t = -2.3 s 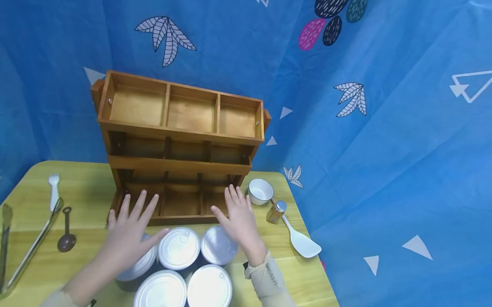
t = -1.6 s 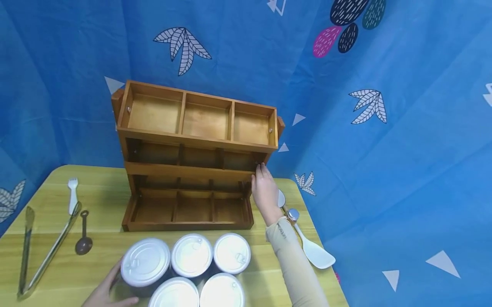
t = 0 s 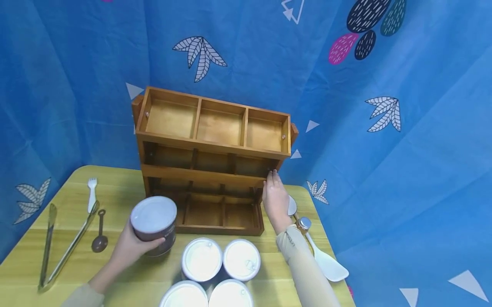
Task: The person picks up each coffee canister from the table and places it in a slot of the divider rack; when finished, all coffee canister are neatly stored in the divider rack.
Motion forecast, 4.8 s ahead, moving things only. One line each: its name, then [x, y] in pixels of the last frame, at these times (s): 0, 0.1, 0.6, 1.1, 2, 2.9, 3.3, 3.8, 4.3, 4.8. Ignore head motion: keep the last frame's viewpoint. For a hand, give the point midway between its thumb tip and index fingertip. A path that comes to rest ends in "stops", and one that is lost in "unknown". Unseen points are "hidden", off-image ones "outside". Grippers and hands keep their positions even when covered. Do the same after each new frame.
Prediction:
wide brown coffee canister: [155, 223] [160, 217] [169, 198] stops
dark brown patterned coffee canister: [202, 262] [202, 262] [202, 262] [202, 262] [202, 262] [202, 261] [202, 262] [201, 246] [213, 206] [212, 198]
left hand: [157, 221] [161, 212] [169, 193] [170, 198] [170, 243] [200, 261] [202, 262] [201, 244] [211, 207] [210, 198]

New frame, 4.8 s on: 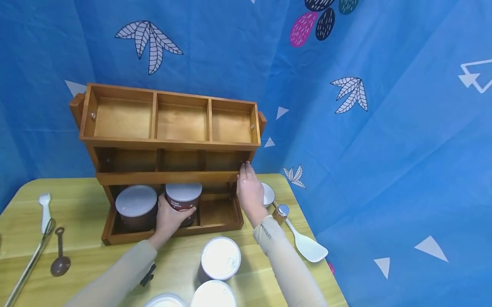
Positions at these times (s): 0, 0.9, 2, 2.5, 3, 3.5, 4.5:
small reddish-brown coffee canister: [220, 260] [220, 260] [221, 261] [223, 261] [223, 233] [224, 204] [223, 199]
left hand: [182, 199] [181, 207] [220, 262] [224, 260] [225, 234] [224, 207] [222, 203]

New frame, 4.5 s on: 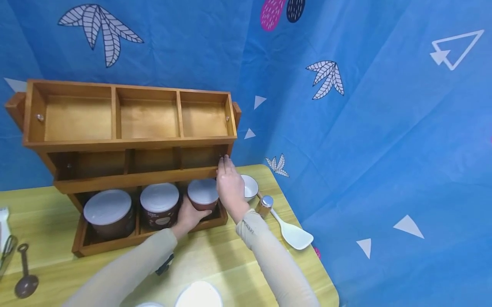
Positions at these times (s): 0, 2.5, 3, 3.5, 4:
wide blue coffee canister: [149, 305] hidden hidden [128, 306] [94, 250]

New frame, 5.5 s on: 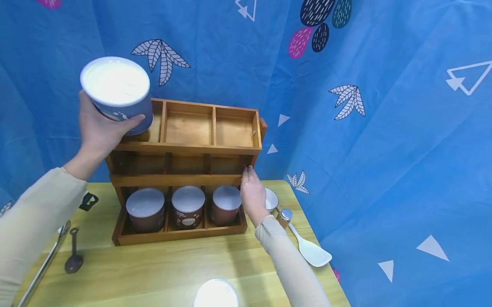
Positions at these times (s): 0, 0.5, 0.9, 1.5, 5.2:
wide blue coffee canister: [119, 94] [127, 104] [132, 107] [128, 110] [126, 109]
left hand: [124, 97] [130, 106] [134, 111] [129, 115] unknown

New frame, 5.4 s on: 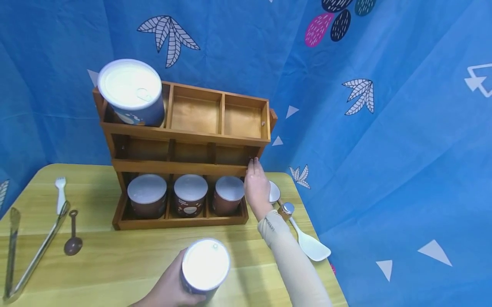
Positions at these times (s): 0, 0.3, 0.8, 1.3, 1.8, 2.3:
tall blue coffee canister: hidden [198, 241] [190, 182] [191, 131] [197, 90] [200, 88]

